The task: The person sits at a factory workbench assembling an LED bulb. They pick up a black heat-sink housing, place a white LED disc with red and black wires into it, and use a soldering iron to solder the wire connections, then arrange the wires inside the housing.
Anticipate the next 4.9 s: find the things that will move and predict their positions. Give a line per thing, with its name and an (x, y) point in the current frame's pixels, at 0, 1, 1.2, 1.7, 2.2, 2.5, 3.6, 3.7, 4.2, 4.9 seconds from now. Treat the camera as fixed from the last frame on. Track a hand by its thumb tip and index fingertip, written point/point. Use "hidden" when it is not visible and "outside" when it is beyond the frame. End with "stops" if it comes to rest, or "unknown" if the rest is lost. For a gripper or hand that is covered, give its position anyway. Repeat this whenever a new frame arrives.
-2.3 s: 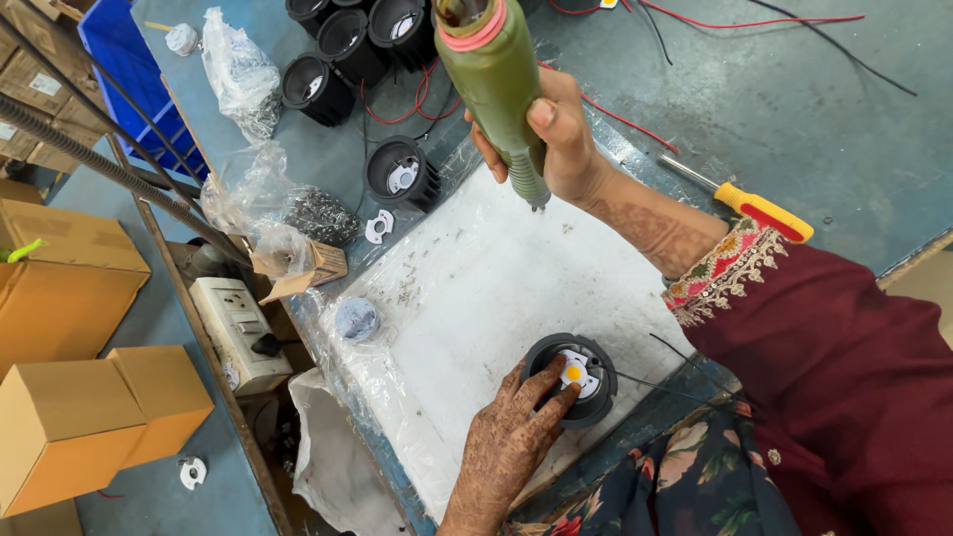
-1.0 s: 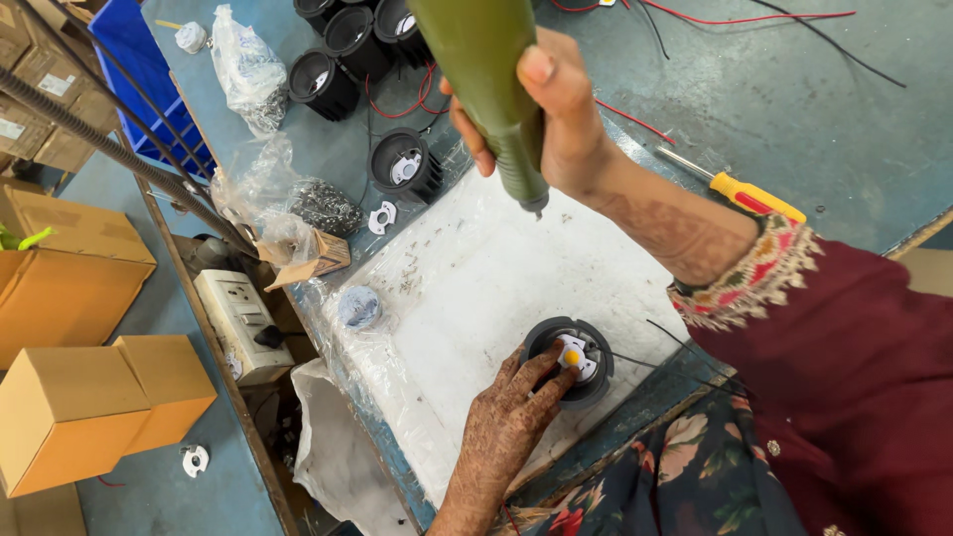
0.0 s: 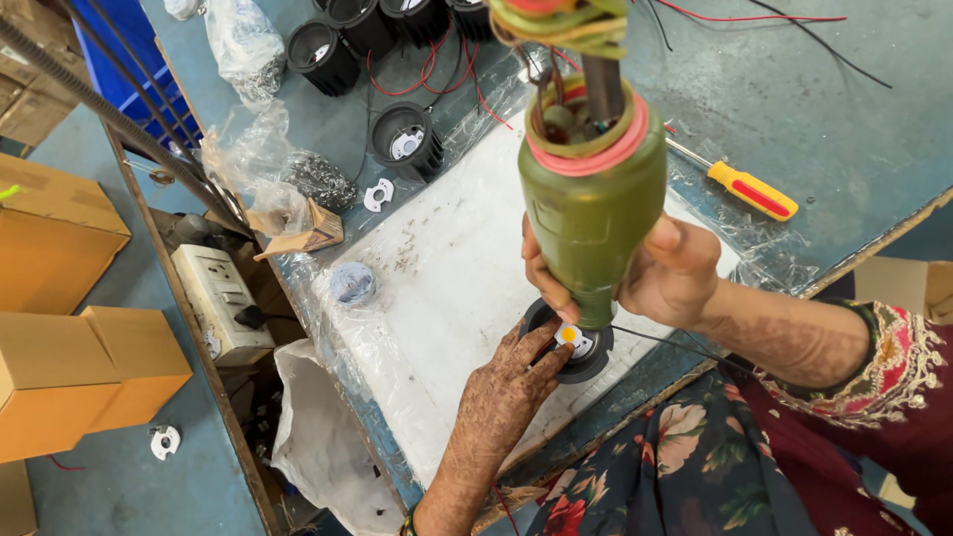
green electric screwdriver: (593, 216) (601, 245) (602, 243) (608, 257) (606, 266) (605, 276) (616, 282) (612, 284) (602, 309) (590, 309)
right hand: (668, 227)/(534, 251) (676, 267)/(540, 264) (681, 264)/(540, 262) (683, 277)/(543, 277) (682, 288)/(548, 277) (681, 293)/(551, 283) (693, 302)/(556, 298) (687, 301)/(554, 295) (674, 328)/(551, 292) (665, 335)/(538, 278)

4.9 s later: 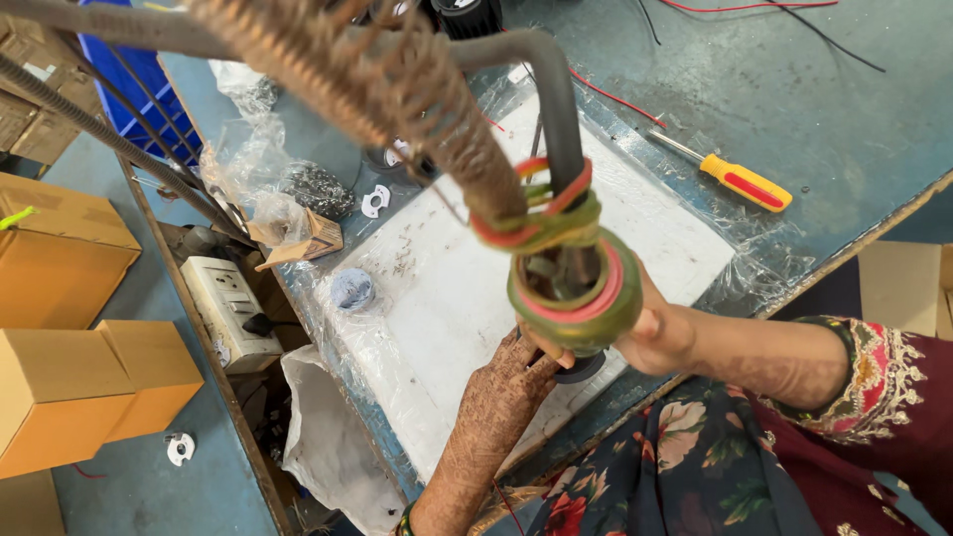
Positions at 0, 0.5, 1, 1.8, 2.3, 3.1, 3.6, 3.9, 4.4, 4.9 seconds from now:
green electric screwdriver: (578, 305) (568, 308) (571, 319) (597, 290) (608, 43) (518, 10) (515, 15) (542, 33) (594, 97) (626, 148)
black heat-sink housing with white LED disc: (569, 354) (571, 359) (571, 355) (570, 349) (566, 336) (565, 338) (565, 338) (565, 338) (570, 338) (575, 326)
red and black wires: (649, 337) (649, 337) (649, 337) (649, 337) (649, 337) (647, 309) (648, 304) (650, 309) (689, 337) (500, 312)
left hand: (551, 389)/(565, 354) (553, 385)/(564, 359) (554, 382)/(559, 347) (554, 386)/(566, 349) (567, 386)/(568, 334) (560, 387)/(569, 329) (558, 387)/(570, 329) (562, 389)/(566, 337) (621, 366)/(527, 322) (586, 384)/(520, 289)
right hand: (649, 328)/(528, 277) (628, 326)/(528, 273) (629, 337)/(539, 278) (675, 309)/(537, 282) (681, 54)/(551, 66) (558, 8)/(486, 21) (561, 14)/(490, 35) (606, 26)/(509, 64) (718, 101)/(537, 134) (756, 201)/(566, 183)

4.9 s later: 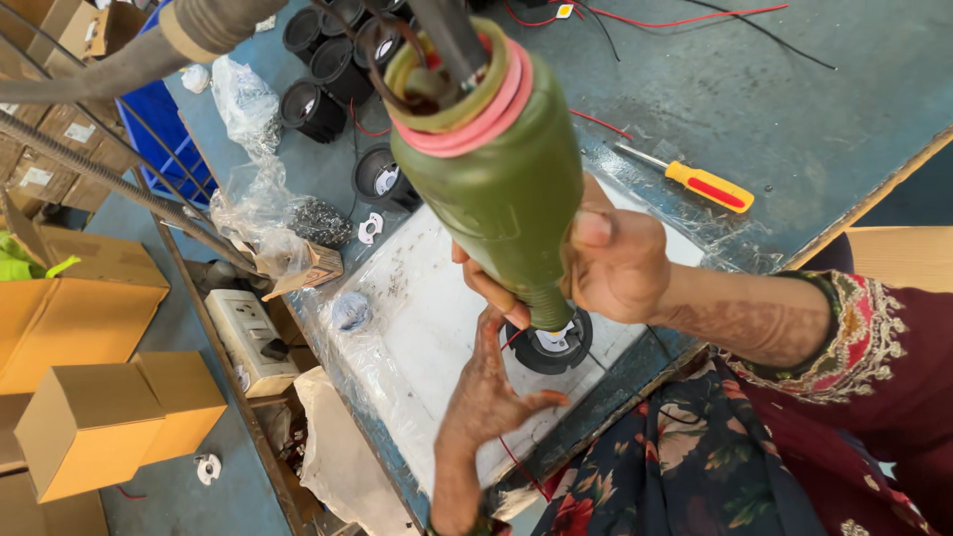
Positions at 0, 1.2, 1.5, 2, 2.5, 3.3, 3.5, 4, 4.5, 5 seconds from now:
green electric screwdriver: (499, 186) (531, 206) (539, 218) (533, 234) (518, 237) (500, 267) (504, 262) (511, 276) (507, 296) (493, 295)
black heat-sink housing with white LED disc: (549, 335) (559, 334) (561, 334) (559, 332) (557, 330) (563, 337) (563, 332) (562, 339) (555, 351) (551, 355)
left hand: (565, 389)/(494, 303) (581, 378)/(574, 330) (564, 368)/(571, 324) (562, 371)/(570, 322) (563, 365)/(569, 318) (560, 365)/(568, 312) (560, 366)/(569, 313) (581, 368)/(535, 333) (584, 361)/(513, 332) (581, 364)/(515, 332)
right hand: (592, 226)/(468, 216) (579, 223)/(483, 252) (591, 231)/(497, 252) (584, 244)/(495, 255) (571, 245)/(485, 231) (553, 262)/(499, 283) (557, 261)/(488, 281) (592, 288)/(489, 279) (568, 306)/(482, 292) (546, 315)/(482, 301)

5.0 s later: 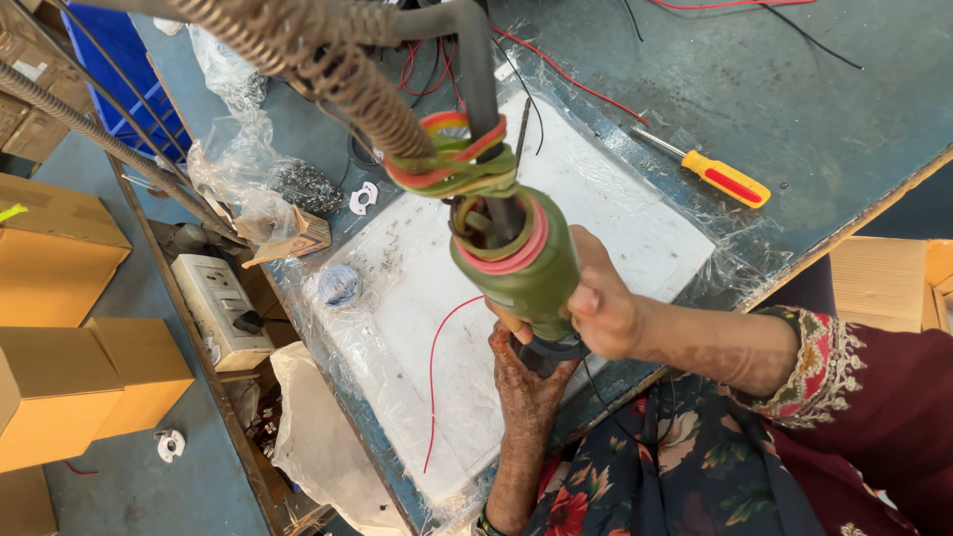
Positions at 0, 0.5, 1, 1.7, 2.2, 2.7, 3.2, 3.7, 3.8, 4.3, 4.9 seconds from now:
green electric screwdriver: (521, 272) (519, 285) (490, 273) (487, 299) (491, 319) (489, 334) (484, 360) (503, 317) (479, 229) (485, 133) (530, 206)
black heat-sink housing with white LED disc: (548, 341) (554, 340) (560, 339) (564, 315) (568, 329) (555, 310) (553, 312) (551, 336) (550, 341) (557, 330) (556, 335)
left hand: (580, 351)/(514, 315) (574, 348)/(515, 315) (574, 355)/(528, 324) (567, 328)/(533, 295) (560, 336)/(521, 304) (455, 353)/(406, 330) (391, 383)/(333, 368) (540, 364)/(495, 332) (566, 365)/(518, 331) (578, 354)/(513, 320) (580, 355)/(514, 316)
right hand: (586, 297)/(503, 279) (544, 370)/(506, 318) (509, 362)/(484, 327) (476, 367)/(445, 293) (529, 387)/(509, 377) (527, 398)/(482, 380) (522, 417)/(486, 389) (510, 394)/(490, 364) (491, 352)/(479, 318) (490, 265)/(485, 228) (512, 289)/(504, 249)

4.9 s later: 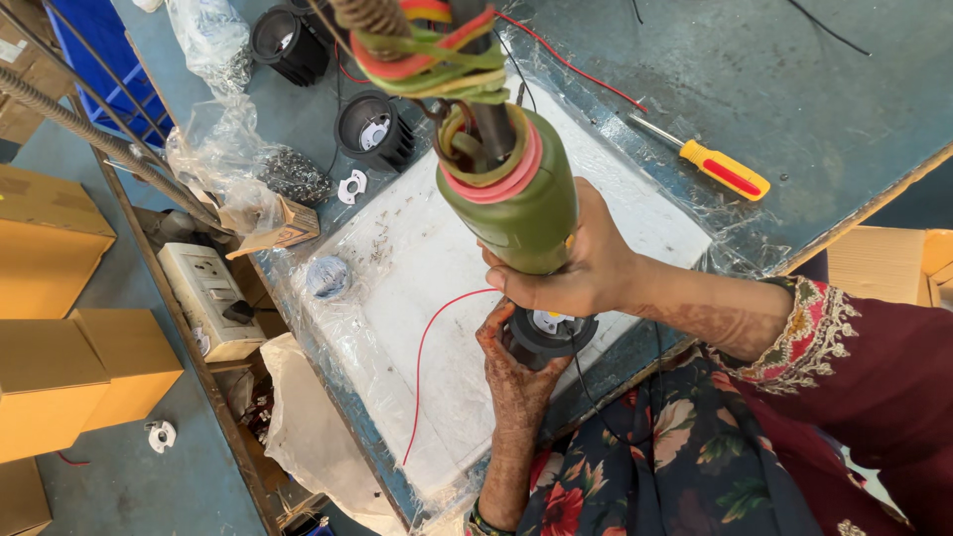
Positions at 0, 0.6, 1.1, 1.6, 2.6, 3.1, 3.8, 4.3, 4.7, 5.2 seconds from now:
green electric screwdriver: (514, 201) (485, 220) (493, 227) (465, 221) outside outside stops
black heat-sink housing with white LED disc: (548, 325) (548, 327) (544, 335) (549, 335) (565, 314) (574, 308) (576, 299) (579, 294) stops
red and black wires: (421, 339) (421, 339) (421, 339) (421, 339) (421, 339) (623, 190) (547, 179) (537, 293) (467, 341) (438, 351)
left hand: (571, 345)/(506, 306) (569, 345)/(502, 314) (565, 353)/(495, 321) (564, 357)/(480, 331) (603, 361)/(522, 272) (593, 365)/(583, 264) (590, 304)/(545, 245) (540, 302)/(535, 272) (485, 357)/(469, 345) (474, 345)/(471, 324)
right hand: (500, 282)/(492, 242) (485, 299)/(477, 268) (501, 310)/(459, 242) (487, 306)/(458, 264) (529, 207)/(517, 98) (607, 332)/(606, 316) (581, 342)/(584, 275) (520, 324)/(513, 293) (505, 350)/(502, 333) (511, 329)/(518, 334)

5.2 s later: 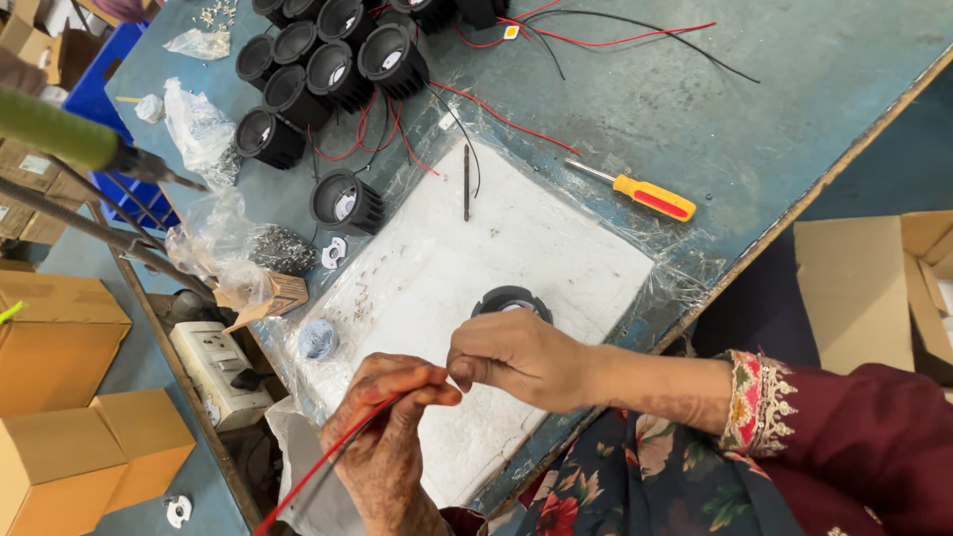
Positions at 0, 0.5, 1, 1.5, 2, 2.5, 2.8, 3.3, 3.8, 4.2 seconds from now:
red and black wires: (402, 396) (405, 380) (402, 407) (399, 298) (398, 291) (389, 276) (397, 258) (414, 248) (418, 249) (410, 264)
left hand: (428, 387)/(423, 368) (385, 407)/(380, 387) (401, 484)/(385, 463) (489, 355)/(496, 336) (511, 350)/(517, 338) (510, 347)/(519, 328) (516, 357)/(524, 326) (521, 356)/(528, 328) (514, 339)/(517, 322) (519, 360)/(527, 337)
right hand: (458, 368)/(470, 372) (465, 326)/(474, 330) (453, 353)/(446, 349) (527, 383)/(503, 280) (539, 365)/(507, 297) (537, 359)/(508, 291) stops

